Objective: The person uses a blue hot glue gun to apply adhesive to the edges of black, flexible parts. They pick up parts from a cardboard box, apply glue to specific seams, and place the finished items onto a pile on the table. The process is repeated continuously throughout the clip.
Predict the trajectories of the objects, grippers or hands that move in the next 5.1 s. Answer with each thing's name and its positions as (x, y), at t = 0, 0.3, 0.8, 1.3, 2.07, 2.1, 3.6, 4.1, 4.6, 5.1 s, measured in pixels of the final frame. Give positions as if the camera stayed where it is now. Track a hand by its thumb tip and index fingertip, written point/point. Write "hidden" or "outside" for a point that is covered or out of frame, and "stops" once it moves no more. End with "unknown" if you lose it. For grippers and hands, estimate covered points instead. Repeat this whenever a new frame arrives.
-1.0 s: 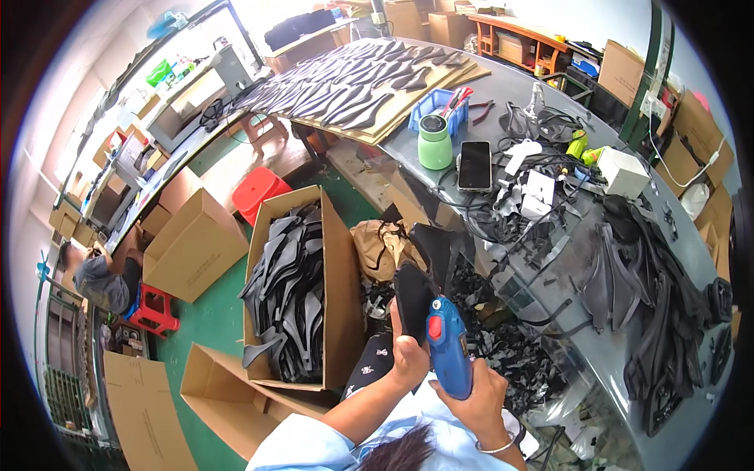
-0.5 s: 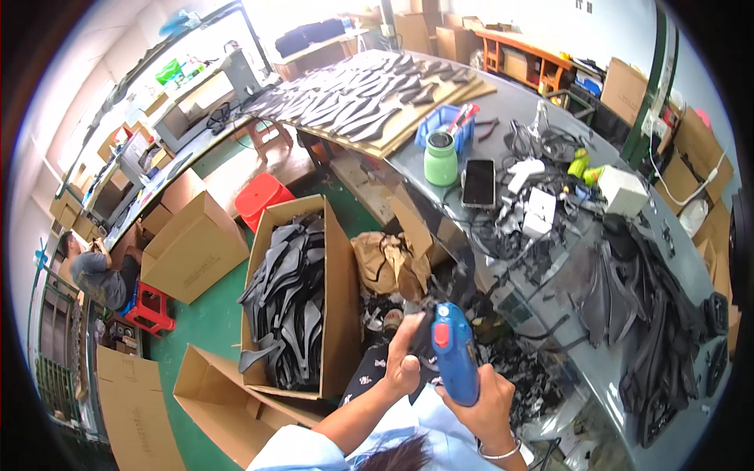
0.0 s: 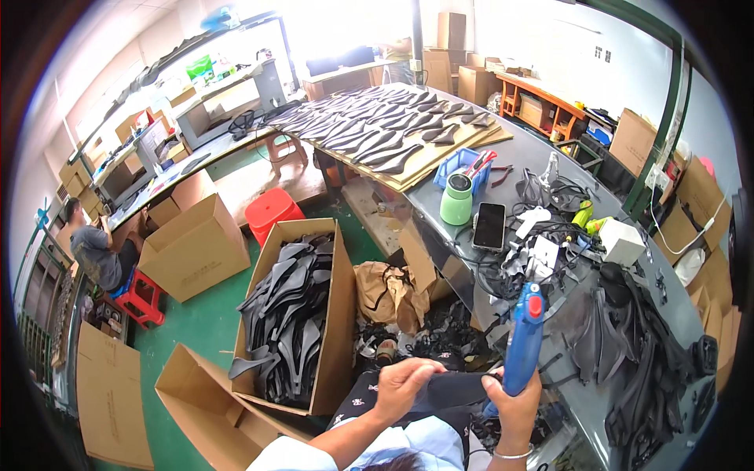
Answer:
blue handheld power tool with red button: (523, 341) (543, 339) (495, 345) (425, 388) (427, 389) (428, 389) (426, 390) (418, 397) (423, 398) (405, 399)
black curved flexible part: (448, 390) (436, 379) (384, 377) (339, 359) (322, 345) (320, 343) (344, 320) (361, 324) (371, 352) (347, 354)
left hand: (428, 368)/(436, 367) (456, 411)/(464, 415) (407, 372)/(443, 353) (336, 362)/(362, 314) (352, 343)/(371, 318) (353, 341)/(371, 317) (387, 351)/(396, 334) (411, 355)/(416, 332) (416, 380)/(423, 364) (383, 336)/(391, 307)
right hand: (487, 378)/(506, 363) (493, 373)/(512, 364) (451, 387)/(482, 373) (409, 426)/(445, 416) (422, 424)/(451, 412) (425, 423)/(451, 412) (431, 422)/(455, 414) (410, 434)/(442, 423) (413, 436)/(445, 419) (409, 440)/(428, 420)

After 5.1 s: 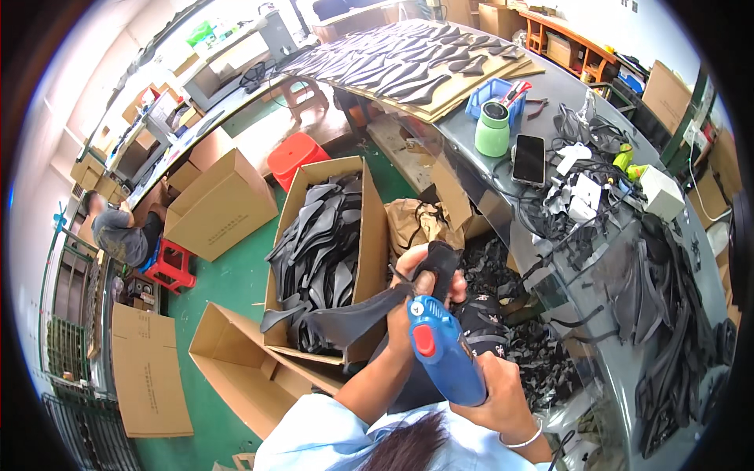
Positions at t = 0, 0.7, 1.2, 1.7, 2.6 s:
blue handheld power tool with red button: (445, 351) (470, 346) (480, 346) (473, 353) (464, 340)
black curved flexible part: (383, 301) (370, 312) (354, 287) (344, 259) (377, 264)
left hand: (423, 279)/(431, 245) (414, 298)/(415, 267) (423, 303)/(435, 283) (419, 314)/(435, 302) (422, 290)/(426, 239)
right hand: (448, 397)/(469, 376) (458, 388)/(499, 377) (470, 386)/(507, 375) (483, 381)/(507, 379) (465, 378)/(490, 369)

